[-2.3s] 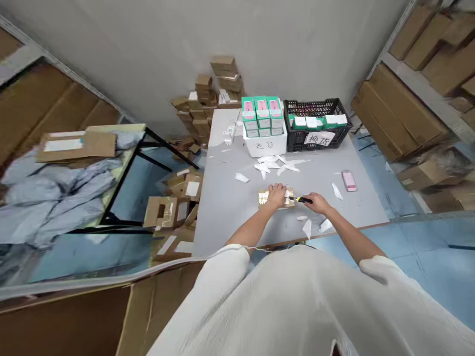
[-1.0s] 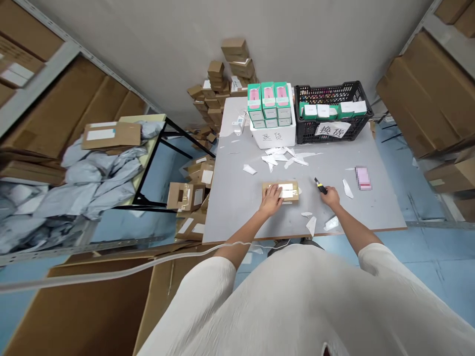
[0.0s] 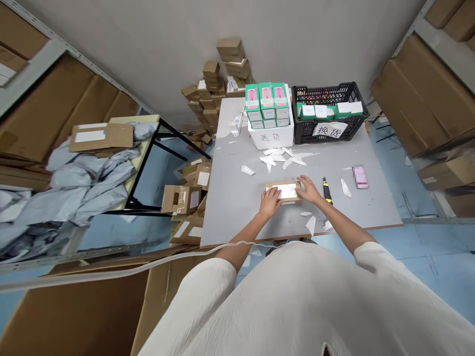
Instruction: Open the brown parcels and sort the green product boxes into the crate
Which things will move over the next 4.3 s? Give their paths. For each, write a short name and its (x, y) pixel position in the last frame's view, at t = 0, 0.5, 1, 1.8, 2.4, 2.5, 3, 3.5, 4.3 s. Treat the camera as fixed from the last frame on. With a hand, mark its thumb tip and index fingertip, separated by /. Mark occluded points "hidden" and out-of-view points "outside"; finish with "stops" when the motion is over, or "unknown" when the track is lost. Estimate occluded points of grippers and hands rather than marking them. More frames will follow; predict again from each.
left hand: (281, 200)/(282, 192) (274, 198)/(272, 185) (274, 198)/(270, 182) (276, 199)/(278, 195) (279, 208)/(291, 197) (278, 208)/(287, 195) (277, 206)/(279, 180) (278, 207)/(278, 183) (276, 207)/(276, 183)
right hand: (297, 188)/(298, 178) (302, 187)/(298, 179) (301, 178)/(302, 175) (302, 182)/(301, 183) (297, 191)/(301, 185) (297, 191)/(300, 185) (296, 193)/(301, 185) (313, 192)/(311, 178) (278, 194)/(279, 196)

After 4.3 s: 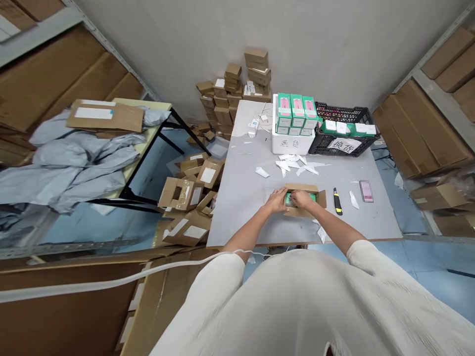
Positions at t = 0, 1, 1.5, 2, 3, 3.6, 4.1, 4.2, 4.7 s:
small brown cardboard parcel: (301, 200) (301, 200) (303, 202) (302, 203) (301, 199) (300, 198) (303, 197) (303, 197) (283, 182)
green product box with white lid: (299, 199) (297, 199) (298, 201) (303, 196) (338, 175) (333, 186) stops
left hand: (288, 211)/(289, 188) (288, 212)/(289, 189) (288, 213)/(291, 188) (290, 212)/(292, 188) (287, 211)/(287, 190) (288, 211)/(287, 190) (290, 204)/(284, 185) (291, 205)/(287, 188) (276, 194)/(269, 177)
right hand: (291, 198)/(291, 200) (294, 205)/(288, 195) (295, 207)/(290, 195) (304, 203)/(305, 190) (338, 177)/(346, 170) (332, 190)/(339, 180) (316, 198)/(313, 196) (316, 198)/(312, 196) (298, 189)/(297, 182)

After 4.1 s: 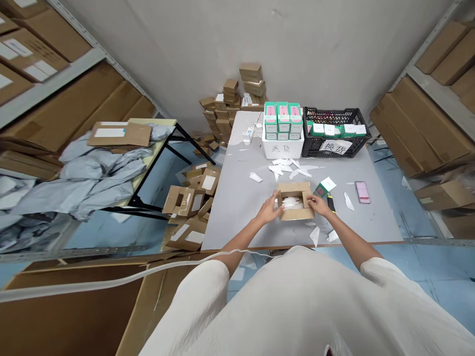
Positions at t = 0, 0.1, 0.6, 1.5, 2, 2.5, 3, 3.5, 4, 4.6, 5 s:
small brown cardboard parcel: (295, 201) (295, 201) (275, 187) (259, 184) stops
green product box with white lid: (324, 188) (324, 188) (324, 188) (324, 188) (323, 189) (319, 189) (317, 192) (318, 197) stops
left hand: (282, 208)/(276, 189) (283, 209)/(279, 192) (267, 198)/(261, 182) (265, 192)/(263, 179) (303, 197)/(304, 185) unknown
right hand: (310, 201)/(307, 199) (309, 201)/(306, 200) (291, 193)/(291, 186) (286, 189)/(286, 186) (325, 186)/(323, 181) (323, 192)/(321, 181) (320, 197)/(317, 184) (320, 201)/(316, 190) (323, 181)/(323, 179) (319, 195)/(316, 188) (329, 194)/(323, 190)

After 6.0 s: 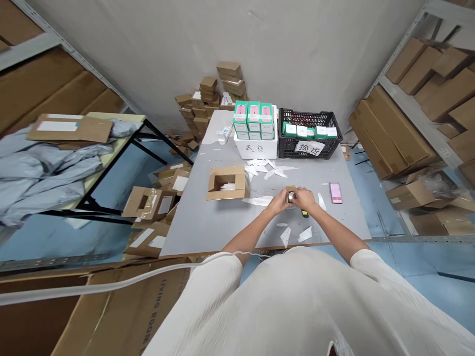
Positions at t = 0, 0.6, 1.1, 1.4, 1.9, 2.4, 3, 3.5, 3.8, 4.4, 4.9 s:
green product box with white lid: (290, 199) (286, 199) (287, 196) (285, 192) (284, 193) (275, 189) (279, 200) stops
light blue bottle with metal cap: (291, 197) (290, 197) (294, 189) (294, 184) (298, 178) (295, 183) (286, 181) (286, 182) (285, 182) (283, 183) (282, 183)
left hand: (291, 205)/(290, 196) (292, 206)/(291, 192) (289, 203)/(289, 190) (289, 197)/(288, 185) (284, 199)/(282, 184) (292, 199)/(289, 183) (289, 190)/(284, 180) (284, 187)/(281, 180) (282, 186)/(280, 178) (285, 184)/(278, 180) (277, 178)/(279, 182)
right hand: (293, 198)/(294, 196) (293, 199)/(293, 192) (297, 189)/(298, 183) (300, 185)/(301, 178) (305, 178)/(308, 170) (302, 174)/(308, 168) (289, 186)/(289, 179) (290, 182)/(289, 181) (290, 183)/(291, 180) (288, 185)/(289, 182) (287, 182)/(283, 180)

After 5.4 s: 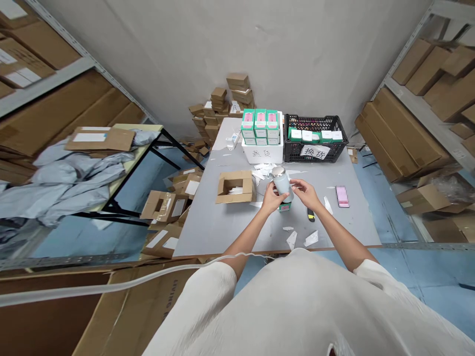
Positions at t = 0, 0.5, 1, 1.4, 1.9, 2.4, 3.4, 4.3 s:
light blue bottle with metal cap: (283, 184) (283, 186) (287, 190) (287, 192) (286, 195) hidden hidden hidden
left hand: (290, 191)/(281, 181) (287, 197)/(282, 185) (286, 202)/(282, 186) (284, 201)/(280, 188) (283, 203)/(279, 188) (280, 202)/(278, 188) (277, 199)/(281, 195) (282, 204)/(284, 199)
right hand: (291, 187)/(289, 182) (285, 196)/(287, 174) (290, 191)/(292, 176) (288, 197)/(290, 183) (285, 201)/(282, 190) (283, 202)/(282, 194) (294, 198)/(289, 194) (290, 208)/(288, 202)

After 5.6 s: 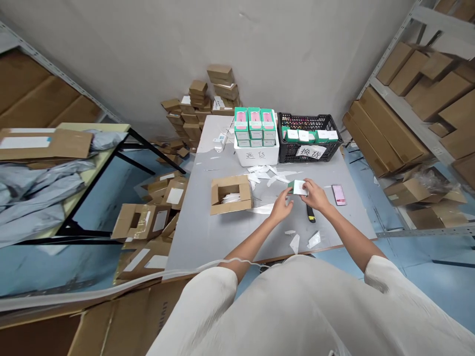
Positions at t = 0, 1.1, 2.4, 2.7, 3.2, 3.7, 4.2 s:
green product box with white lid: (298, 188) (297, 121) (291, 124) stops
left hand: (292, 201)/(292, 187) (297, 179)/(298, 168) (293, 188)/(297, 182) (293, 193)/(296, 187) (276, 209)/(279, 202) (244, 224)/(246, 213) (216, 214)/(218, 207)
right hand: (303, 195)/(301, 189) (298, 129)/(298, 123) (298, 150)/(293, 146) (304, 173)/(299, 170) (292, 197)/(287, 194) (269, 210)/(264, 208) (255, 203)/(254, 196)

